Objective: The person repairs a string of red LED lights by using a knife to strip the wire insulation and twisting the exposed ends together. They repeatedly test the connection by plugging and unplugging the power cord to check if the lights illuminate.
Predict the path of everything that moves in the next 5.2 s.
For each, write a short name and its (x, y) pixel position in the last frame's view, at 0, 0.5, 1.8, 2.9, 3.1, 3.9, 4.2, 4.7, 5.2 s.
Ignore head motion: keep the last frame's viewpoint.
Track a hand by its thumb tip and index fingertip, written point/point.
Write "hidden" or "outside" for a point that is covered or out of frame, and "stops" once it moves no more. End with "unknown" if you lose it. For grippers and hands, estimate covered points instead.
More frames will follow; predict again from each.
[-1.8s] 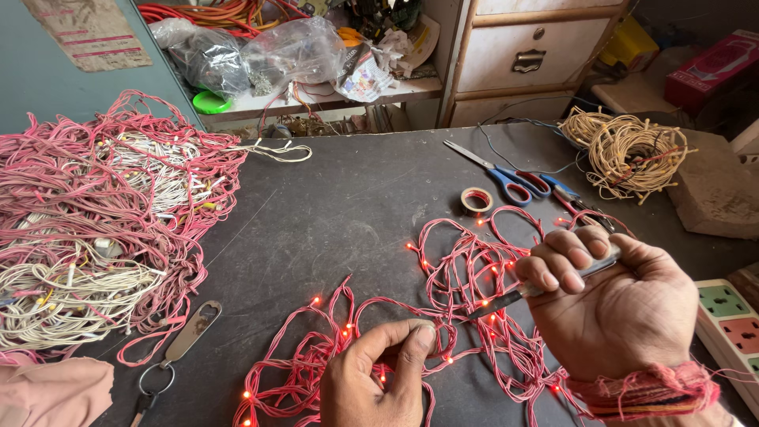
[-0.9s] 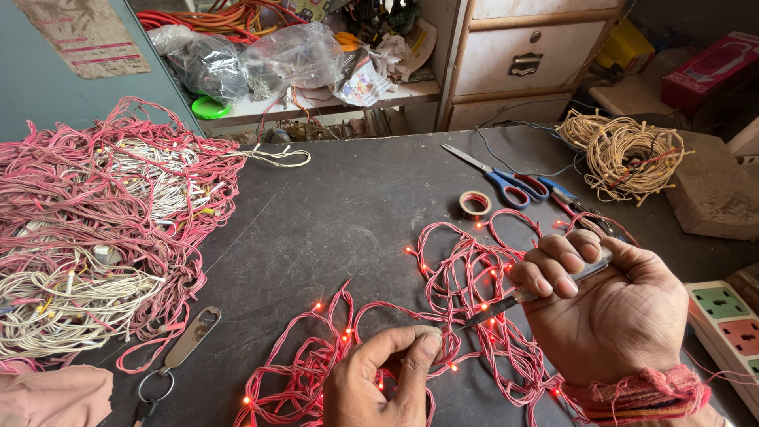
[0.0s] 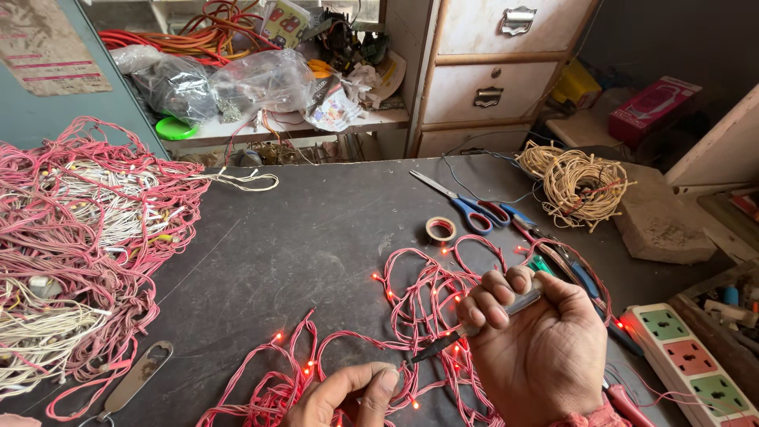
left hand: (395, 371)/(387, 373) (395, 371)/(384, 375) (374, 374)/(366, 359) (377, 386)/(374, 375) (379, 385)/(378, 374) (373, 380)/(367, 366) (374, 381)/(368, 366) (385, 382)/(381, 369) (388, 378)/(381, 363)
right hand: (541, 275)/(527, 288) (538, 275)/(520, 285) (525, 269)/(515, 280) (531, 270)/(517, 282) (531, 271)/(518, 285) (531, 266)/(514, 283) (529, 263)/(513, 282) (537, 257)/(523, 279) (541, 261)/(526, 282)

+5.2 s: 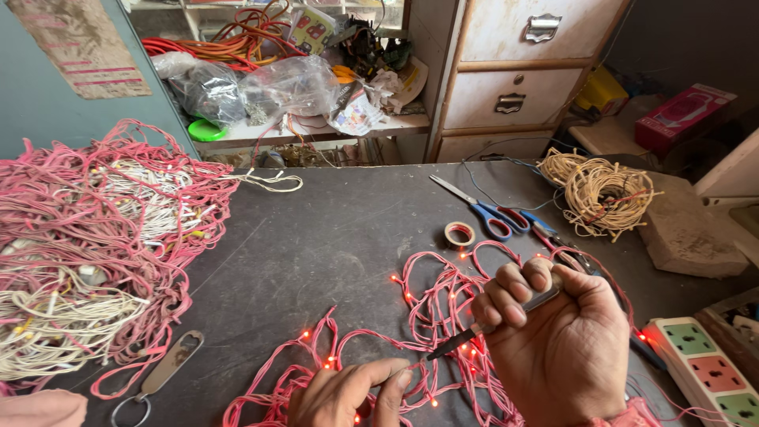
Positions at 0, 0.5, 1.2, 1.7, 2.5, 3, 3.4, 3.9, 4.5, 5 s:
slim metal-handled knife: (493, 321) (499, 327) (499, 327) (498, 326) (477, 354) (491, 334) (530, 318) (521, 317) stops
left hand: (405, 378)/(399, 363) (409, 383)/(402, 371) (407, 385)/(403, 374) (409, 381)/(404, 367) (388, 357)/(378, 346) (391, 360)/(391, 351) (407, 364)/(408, 362) (412, 371)/(413, 367) stops
right hand: (563, 268)/(547, 289) (566, 272)/(554, 293) (569, 274)/(550, 296) (565, 275)/(552, 298) (416, 372)/(421, 373) (462, 320)/(451, 330) (615, 266)/(600, 283) (604, 271)/(589, 284) stops

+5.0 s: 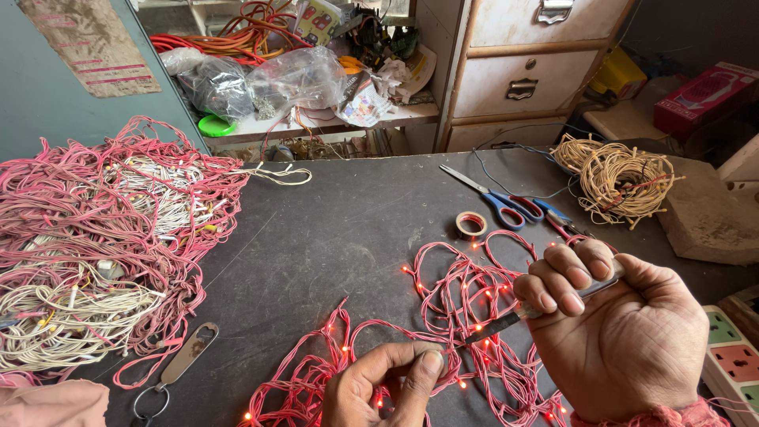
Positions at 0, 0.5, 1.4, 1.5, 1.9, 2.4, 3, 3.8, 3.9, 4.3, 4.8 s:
slim metal-handled knife: (541, 307) (540, 306) (527, 310) (527, 310) (523, 309) (533, 311) (617, 281) (472, 342) (476, 344) (490, 350) (509, 358)
string of red LED lights: (439, 343) (439, 347) (439, 349) (438, 349) (437, 348) (441, 349) (442, 344) (439, 336) (439, 330) (422, 334) (415, 335)
left hand: (437, 358)/(435, 360) (435, 357)/(428, 356) (438, 362)/(428, 356) (438, 362)/(430, 358) (435, 363)/(427, 356) (443, 351)/(433, 350) (408, 363)/(406, 360) unknown
right hand: (629, 258)/(611, 271) (630, 258)/(606, 278) (616, 262)/(582, 281) (618, 261)/(584, 281) (610, 262)/(582, 282) (618, 241)/(599, 275) (693, 227)/(676, 257) (454, 333)/(436, 302) (460, 318)/(449, 295) (437, 350)/(432, 326) (444, 371)/(459, 347)

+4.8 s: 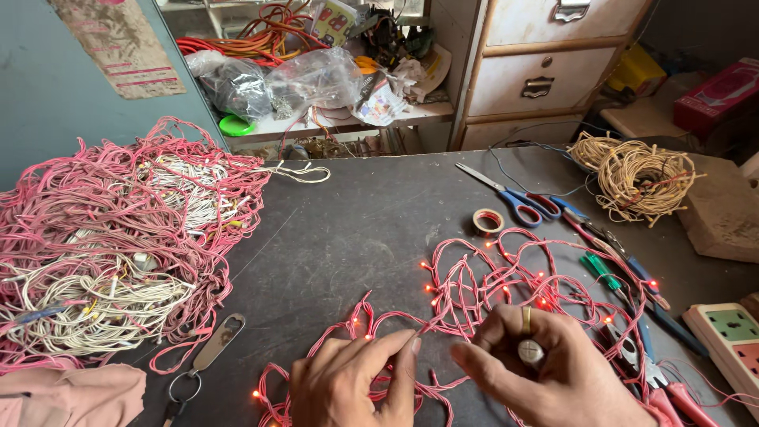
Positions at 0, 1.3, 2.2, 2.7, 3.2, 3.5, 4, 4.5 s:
slim metal-handled knife: (530, 352) hidden hidden (582, 269) (655, 269) (514, 333) (458, 342) (563, 358)
string of red LED lights: (436, 329) (484, 319) (438, 330) (450, 313) (461, 326) (448, 319) (421, 324) (468, 332)
left hand: (413, 353)/(409, 339) (361, 357)/(364, 341) (98, 342)/(128, 335) (37, 350)/(21, 348) (59, 348)/(46, 352) (78, 352)/(61, 357) (108, 366)/(86, 369) (349, 383)/(323, 311)
right hand: (466, 364)/(480, 341) (544, 277)/(541, 260) (459, 357)/(459, 324) (532, 258)/(519, 271) (599, 272)/(613, 260) (473, 330)/(477, 314) (424, 339)/(417, 319) (514, 348)/(510, 328)

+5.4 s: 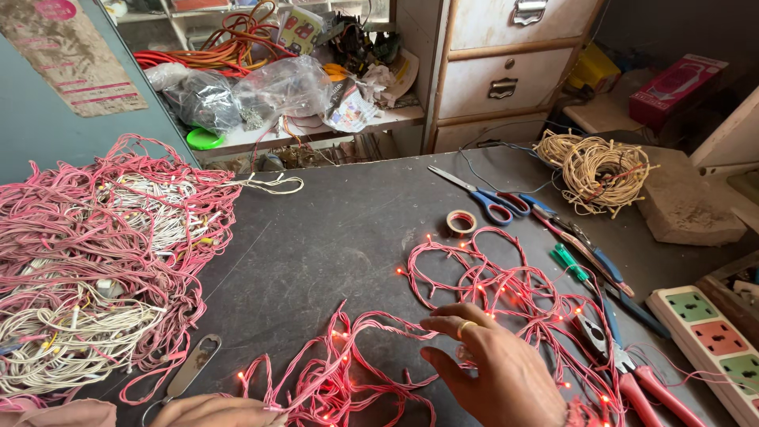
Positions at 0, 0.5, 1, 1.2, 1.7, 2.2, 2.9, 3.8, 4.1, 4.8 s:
slim metal-handled knife: (483, 351) (458, 350) (492, 336) (494, 334) (491, 338) (485, 338) (479, 339) (467, 395) (457, 406) (455, 415)
string of red LED lights: (427, 332) (418, 333) (424, 321) (424, 320) (427, 323) (429, 330) (424, 333) (448, 339) (447, 338) (457, 324)
left hand: (276, 426)/(281, 401) (275, 426)/(281, 402) outside/(276, 402) outside/(272, 403) outside/(266, 403) (271, 407)/(265, 390) (318, 392)/(309, 376) (377, 404)/(369, 387) (368, 401)/(362, 390) (359, 407)/(357, 388)
right hand: (423, 357)/(426, 321) (425, 347)/(419, 327) (434, 330)/(427, 315) (435, 327)/(431, 316) (436, 331)/(433, 323) (437, 336)/(436, 331) (436, 334)/(437, 325) (402, 406)/(427, 406) (398, 409)/(423, 401) (431, 391)/(399, 353)

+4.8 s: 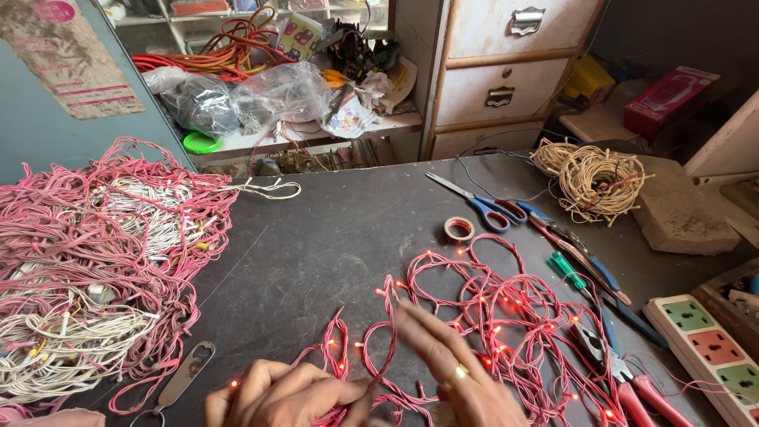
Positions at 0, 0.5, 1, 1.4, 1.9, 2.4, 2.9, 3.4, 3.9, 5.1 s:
slim metal-handled knife: (456, 421) (454, 426) hidden hidden hidden hidden hidden hidden (507, 352) (521, 366)
string of red LED lights: (457, 330) (453, 337) (448, 337) (441, 338) (446, 345) (448, 349) (451, 356) (420, 353) (430, 344) (432, 350)
left hand: (359, 414)/(356, 395) (357, 404)/(350, 392) (349, 399)/(341, 384) (318, 402)/(304, 396) (171, 396)/(159, 376) (111, 368)/(93, 351) (88, 367)/(65, 347) (156, 345)/(108, 312) (413, 365)/(406, 350) (411, 368)/(410, 345)
right hand: (431, 397)/(399, 359) (405, 408)/(434, 408) outside/(398, 323) (440, 350)/(442, 290) (448, 365)/(443, 330) (460, 377)/(456, 325) (472, 366)/(464, 345) (428, 372)/(423, 356) (457, 364)/(454, 345) (458, 384)/(472, 364)

